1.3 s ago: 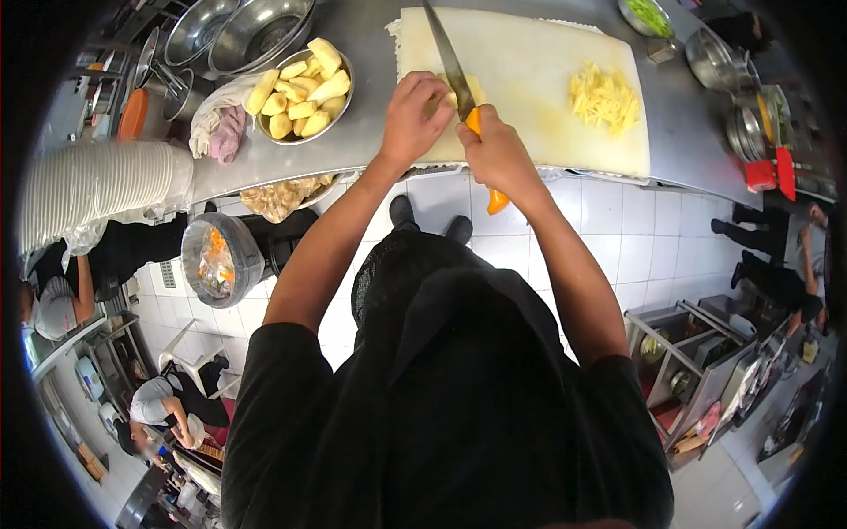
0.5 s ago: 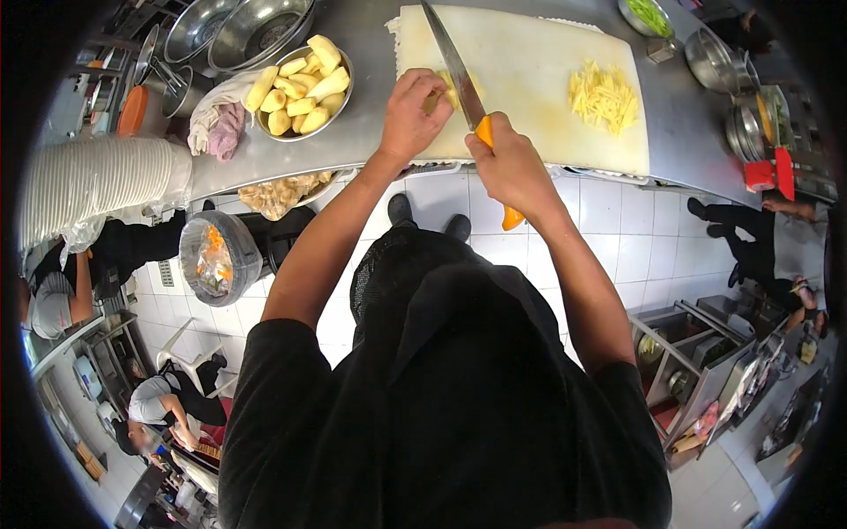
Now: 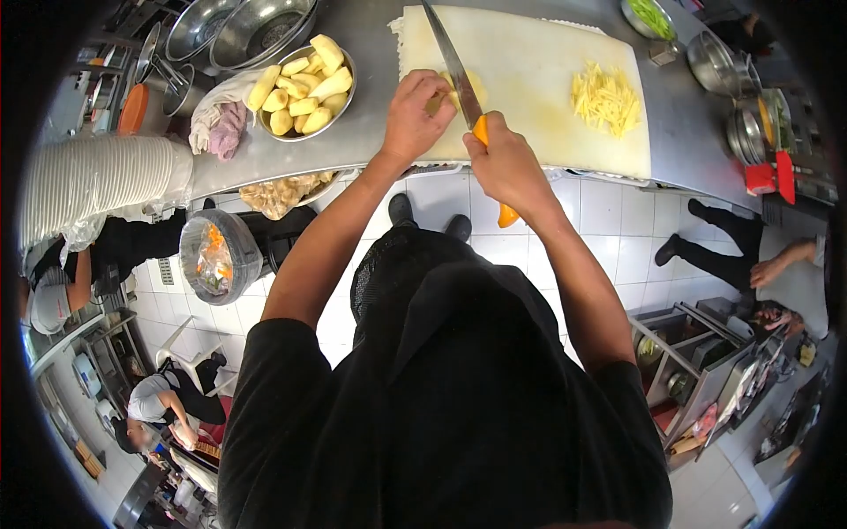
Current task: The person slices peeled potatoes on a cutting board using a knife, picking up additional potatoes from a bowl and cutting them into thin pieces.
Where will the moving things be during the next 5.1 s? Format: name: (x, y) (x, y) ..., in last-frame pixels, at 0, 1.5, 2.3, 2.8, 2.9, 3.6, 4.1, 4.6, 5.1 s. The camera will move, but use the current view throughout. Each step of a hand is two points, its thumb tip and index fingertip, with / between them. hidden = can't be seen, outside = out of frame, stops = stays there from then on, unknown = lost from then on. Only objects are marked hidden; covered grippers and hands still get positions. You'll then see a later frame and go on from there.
chef's knife with orange handle: (470, 103) (465, 93) (459, 97) (465, 101) (475, 96) (504, 91) (547, 97) (561, 115) (512, 143)
peeled potato piece: (447, 95) (450, 93) (451, 93) (461, 94) (461, 95) (516, 114) (516, 114) (516, 114) (448, 95)
stack of thin potato slices: (474, 89) (474, 89) (474, 89) (474, 89) (474, 89) (502, 88) (478, 95) (471, 98) (467, 91)
left hand: (447, 100)/(445, 90) (444, 100)/(444, 88) (443, 99)/(442, 88) (439, 102)/(439, 88) (438, 105)/(437, 89) (476, 92)/(489, 88) (479, 67)/(484, 67) (466, 81)/(468, 84) (411, 95)/(394, 79)
right hand: (470, 137)/(487, 137) (464, 124)/(480, 126) (464, 133)/(478, 124) (469, 140)/(481, 127) (476, 140)/(488, 124) (513, 141)/(529, 120) (554, 148)/(567, 134) (561, 163)/(574, 150) (524, 193)/(531, 171)

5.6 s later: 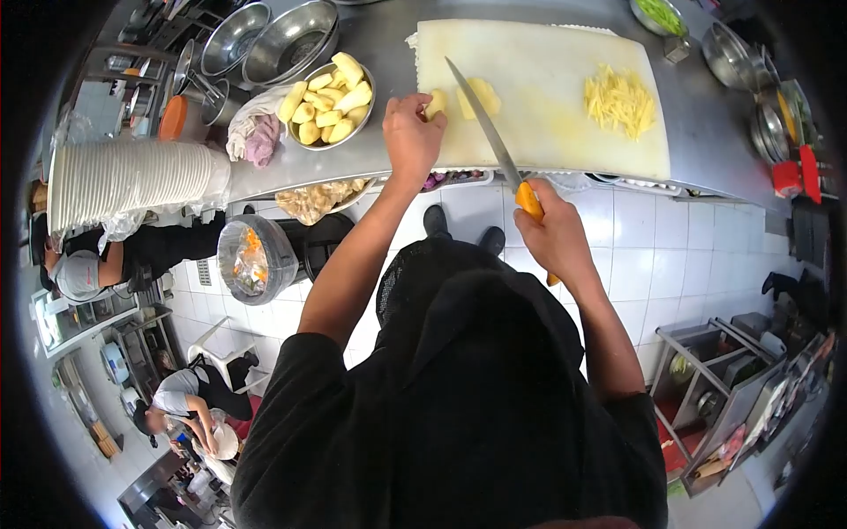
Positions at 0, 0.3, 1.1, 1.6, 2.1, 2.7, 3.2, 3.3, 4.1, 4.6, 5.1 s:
chef's knife with orange handle: (504, 161) (496, 172) (498, 168) (495, 165) (494, 163) (491, 162) (483, 149) (480, 145) (470, 119) (469, 121) (463, 113)
peeled potato piece: (434, 104) (456, 109) (445, 106) (439, 109) (434, 109) (432, 107) (429, 106) (427, 104) (421, 98) stops
left hand: (439, 114)/(426, 98) (454, 115)/(449, 100) stops
right hand: (519, 212)/(526, 189) (512, 215)/(518, 192) (508, 216)/(521, 203) (508, 213)/(523, 203) (505, 212)/(519, 199) (503, 210)/(518, 200) (491, 194)/(507, 186) (488, 189)/(504, 182) (477, 159)/(493, 153) (478, 160)/(493, 156) (471, 150)/(487, 149)

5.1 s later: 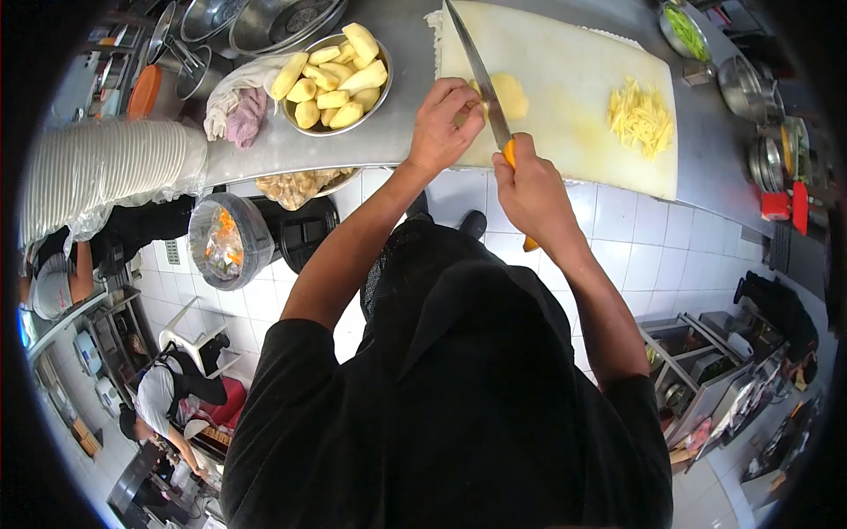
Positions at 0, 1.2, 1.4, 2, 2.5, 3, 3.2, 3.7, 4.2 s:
chef's knife with orange handle: (495, 114) (494, 98) (496, 104) (494, 108) (489, 104) stops
right hand: (500, 157)/(515, 157) (494, 131)/(509, 131) (497, 138)/(513, 140) (496, 143)/(513, 144) (491, 139)/(508, 141) (483, 134)/(500, 132) (480, 132)/(494, 128) (490, 132)/(505, 126) (489, 140)/(500, 101)

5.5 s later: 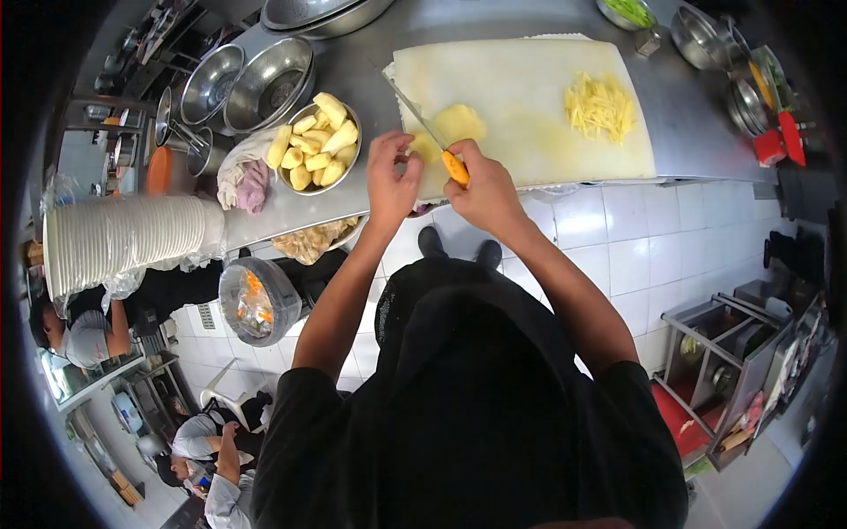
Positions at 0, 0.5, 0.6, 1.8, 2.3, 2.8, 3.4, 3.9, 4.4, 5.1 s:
chef's knife with orange handle: (439, 145) (433, 144) (437, 146) (508, 131) (468, 167) (463, 179) (464, 180) (464, 179) (462, 165) (460, 164)
peeled potato piece: (418, 148) hidden hidden (425, 152) (416, 146) (439, 154) stops
left hand: (417, 155)/(413, 137) (427, 153)/(441, 140) (428, 155)/(440, 144) (424, 139)/(409, 120) (431, 153)/(414, 139) (434, 152)/(430, 145) stops
right hand: (454, 180)/(455, 153) (467, 181)/(462, 158) (469, 181)/(465, 160) (519, 186)/(529, 159) (493, 213)/(490, 183) (485, 217)/(484, 186) (472, 206)/(487, 198) (471, 207)/(485, 197) (472, 197)/(489, 192) (466, 193)/(482, 188)

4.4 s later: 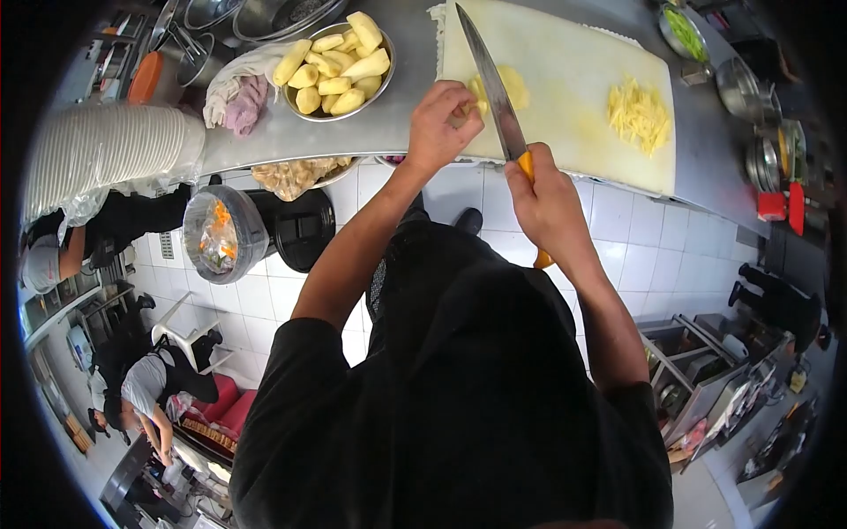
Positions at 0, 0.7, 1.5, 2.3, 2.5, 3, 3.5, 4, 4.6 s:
chef's knife with orange handle: (508, 130) (503, 127) (495, 118) (494, 111) (494, 111) (487, 102) (488, 100) (491, 111) (486, 104)
right hand: (512, 165)/(528, 166) (503, 159)/(518, 158) (495, 143)/(510, 148) (494, 139)/(509, 144) (491, 138)/(507, 142) (482, 131)/(496, 133) (485, 128)/(500, 131) (492, 139)/(508, 145) (483, 133)/(499, 138)

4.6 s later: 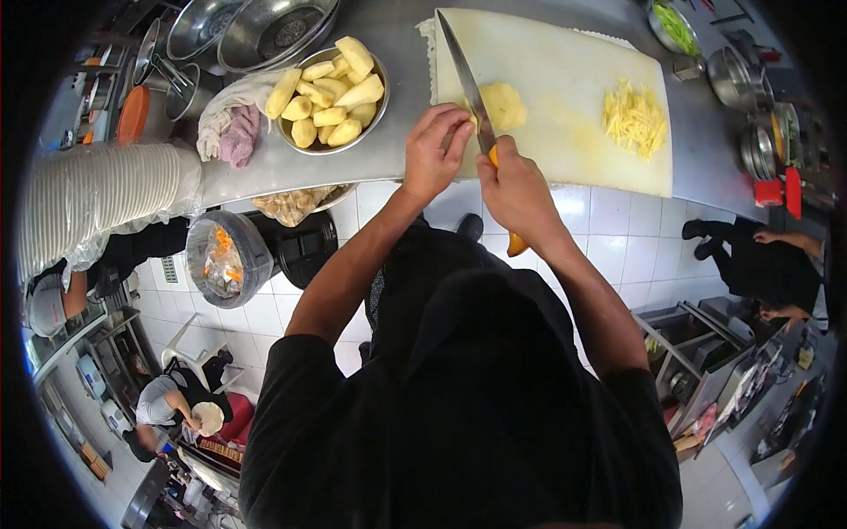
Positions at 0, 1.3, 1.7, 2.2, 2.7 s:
chef's knife with orange handle: (483, 127) (480, 117) (505, 112) stops
right hand: (483, 158)/(498, 160) (480, 147)/(496, 147) (500, 142)/(514, 151) (504, 146)/(509, 160) (500, 147)/(505, 156)

